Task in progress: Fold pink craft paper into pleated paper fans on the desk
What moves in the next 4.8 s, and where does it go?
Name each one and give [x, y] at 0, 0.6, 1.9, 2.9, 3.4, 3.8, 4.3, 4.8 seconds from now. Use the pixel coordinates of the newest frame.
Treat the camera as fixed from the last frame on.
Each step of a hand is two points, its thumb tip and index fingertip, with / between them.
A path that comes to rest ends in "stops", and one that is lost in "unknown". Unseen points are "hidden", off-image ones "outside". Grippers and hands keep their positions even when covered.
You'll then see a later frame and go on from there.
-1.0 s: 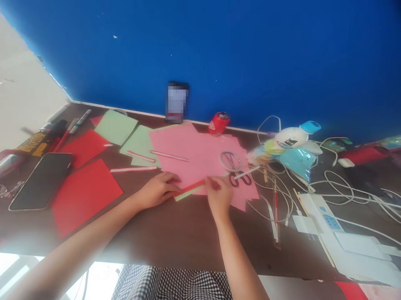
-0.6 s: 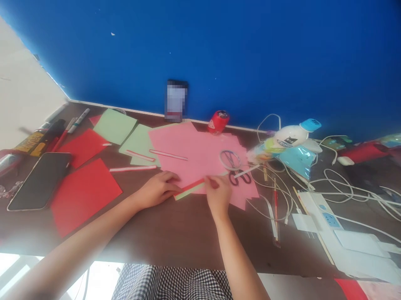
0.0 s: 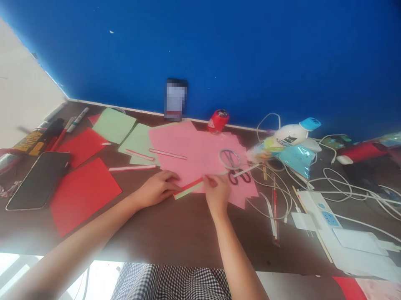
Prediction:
pink paper sheet with red and green border: [180, 155] [181, 155] [177, 158] [182, 159] [181, 158] [182, 159] [197, 187] [198, 192]
red adhesive paper strip: [168, 154] [168, 154] [168, 154] [168, 154] [168, 154] [169, 155] [184, 154] [192, 161]
left hand: [177, 190]/[182, 192] [176, 190]/[182, 191] [142, 157]/[144, 152] [149, 159]/[148, 159] [147, 150]/[152, 144] [155, 146]/[154, 150] [164, 140]/[161, 139] [174, 152]/[176, 152]
right hand: [206, 175]/[204, 177] [210, 173]/[217, 169] [203, 181]/[201, 176] [218, 178]/[216, 175] [201, 185]/[194, 177] [207, 187]/[199, 178] [223, 190]/[216, 187] [179, 156]/[174, 153]

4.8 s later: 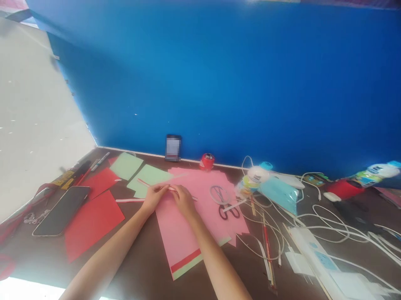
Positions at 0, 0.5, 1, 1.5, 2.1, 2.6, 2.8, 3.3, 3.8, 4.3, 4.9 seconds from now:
red adhesive paper strip: [179, 193] [181, 191] [182, 194] [183, 190] [183, 191] [178, 183] [167, 176] [167, 181] [190, 184] [176, 194] [165, 189]
white tape backing strip: hidden hidden hidden hidden hidden [206, 183] [215, 181] hidden hidden hidden hidden
left hand: [169, 186]/[171, 187] [170, 187]/[173, 189] [171, 188]/[174, 189] [172, 193]/[176, 192] [172, 192]/[176, 191] [165, 185]/[168, 187] [155, 180]/[158, 181] [160, 184]/[163, 186] [174, 201]/[176, 198] [162, 203]/[159, 191] [164, 205]/[164, 192]
right hand: [173, 190]/[169, 187] [176, 189]/[171, 187] [175, 189]/[172, 189] [177, 190]/[174, 192] [177, 189]/[175, 192] [222, 184]/[217, 185] [231, 185]/[228, 184] [196, 187]/[199, 175] [189, 183]/[185, 181] [170, 190]/[174, 196] [159, 188]/[165, 189]

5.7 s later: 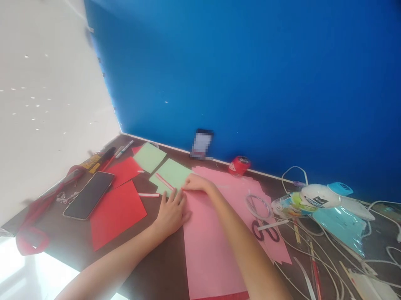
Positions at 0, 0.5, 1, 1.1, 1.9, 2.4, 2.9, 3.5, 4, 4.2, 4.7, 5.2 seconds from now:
pink paper sheet with red and green border: [217, 238] [217, 238] [217, 238] [217, 238] [217, 238] [217, 238] [217, 238] [217, 238] [212, 240] [210, 239] stops
red adhesive paper strip: [190, 190] [191, 189] [194, 189] [195, 189] [197, 189] stops
red adhesive paper strip: [166, 182] [166, 182] [166, 182] [166, 182] [166, 182] [166, 182] [166, 182] [166, 182] [166, 182] [166, 182] [173, 192] [225, 237]
left hand: [189, 209]/[187, 195] [189, 209]/[187, 197] [188, 209]/[187, 198] [189, 209]/[187, 198] [187, 208]/[186, 199] [187, 208]/[186, 199] [187, 208]/[187, 200] [188, 208]/[186, 200] [189, 212]/[185, 193] [177, 194]/[177, 185] [169, 188]/[171, 186] [194, 219]/[199, 224]

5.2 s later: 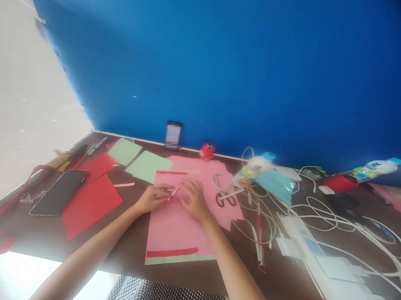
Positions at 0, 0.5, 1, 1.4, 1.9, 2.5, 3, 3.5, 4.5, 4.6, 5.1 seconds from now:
pink paper sheet with red and green border: [180, 212] [180, 212] [180, 212] [180, 212] [180, 212] [180, 212] [180, 212] [180, 212] [179, 211] [177, 212] [170, 218]
red adhesive paper strip: [175, 191] [176, 191] [175, 187] [170, 188] [173, 188] [174, 185] [170, 188] [168, 189] [188, 181] [192, 182] [194, 176]
left hand: [167, 197]/[171, 200] [173, 197]/[173, 202] [171, 198]/[172, 203] [169, 201]/[174, 203] [169, 200]/[174, 202] [174, 198]/[175, 202] [171, 195]/[175, 201] [168, 190]/[170, 196] [173, 204]/[173, 188] [170, 208]/[172, 187] [181, 189]/[183, 177]
right hand: [183, 194]/[179, 184] [189, 190]/[181, 188] [179, 198]/[174, 197] [178, 197]/[174, 199] [180, 193]/[178, 197] [177, 195]/[175, 197] [185, 190]/[183, 192] [186, 195]/[180, 183] [196, 187]/[196, 192] [200, 186]/[201, 190] [201, 181]/[202, 184]

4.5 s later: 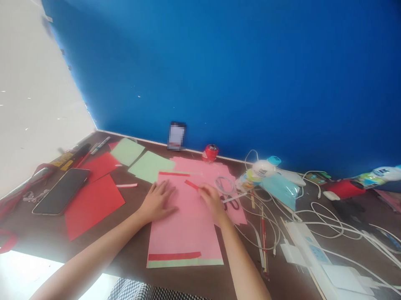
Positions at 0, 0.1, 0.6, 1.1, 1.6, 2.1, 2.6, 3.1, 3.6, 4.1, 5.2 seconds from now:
pink paper sheet with red and green border: [182, 213] [180, 215] [172, 221] stops
red adhesive paper strip: [193, 185] [196, 186] [197, 181] [195, 183] [196, 183] [196, 183] [196, 183] [197, 184] [198, 184] [201, 185] [203, 186]
left hand: [175, 206]/[176, 190] [173, 210]/[174, 189] [183, 192]/[186, 179] [183, 189]/[187, 179] [185, 192]/[190, 181] [186, 193]/[191, 181] [185, 192]/[190, 180] [188, 192]/[192, 181] [192, 192]/[196, 183] [199, 193]/[199, 183] [203, 196]/[201, 184]
right hand: [199, 190]/[199, 195] [203, 189]/[204, 193] [204, 183]/[205, 187] [204, 185]/[207, 188] [204, 185]/[207, 188] [204, 185]/[207, 189] [205, 186]/[208, 189] [206, 187]/[209, 190] stops

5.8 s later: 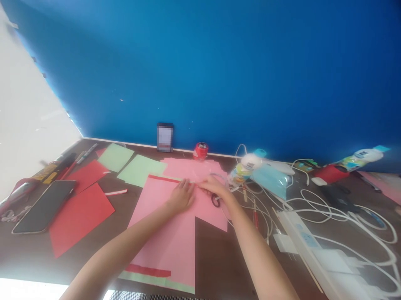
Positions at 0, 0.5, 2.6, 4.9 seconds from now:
pink paper sheet with red and green border: [165, 223] [165, 223] [169, 238] [171, 238]
red adhesive paper strip: [164, 178] [164, 178] [144, 192] [149, 192]
red adhesive paper strip: [195, 185] [195, 185] [177, 174] [187, 180]
dark-handled scissors: [216, 197] [216, 197] [216, 192] [195, 201]
left hand: [194, 194]/[194, 183] [194, 196]/[195, 184] [178, 178]/[175, 181] [185, 180]/[182, 185]
right hand: [198, 185]/[204, 190] [200, 185]/[204, 189] [223, 194]/[222, 195] [189, 200]/[197, 205]

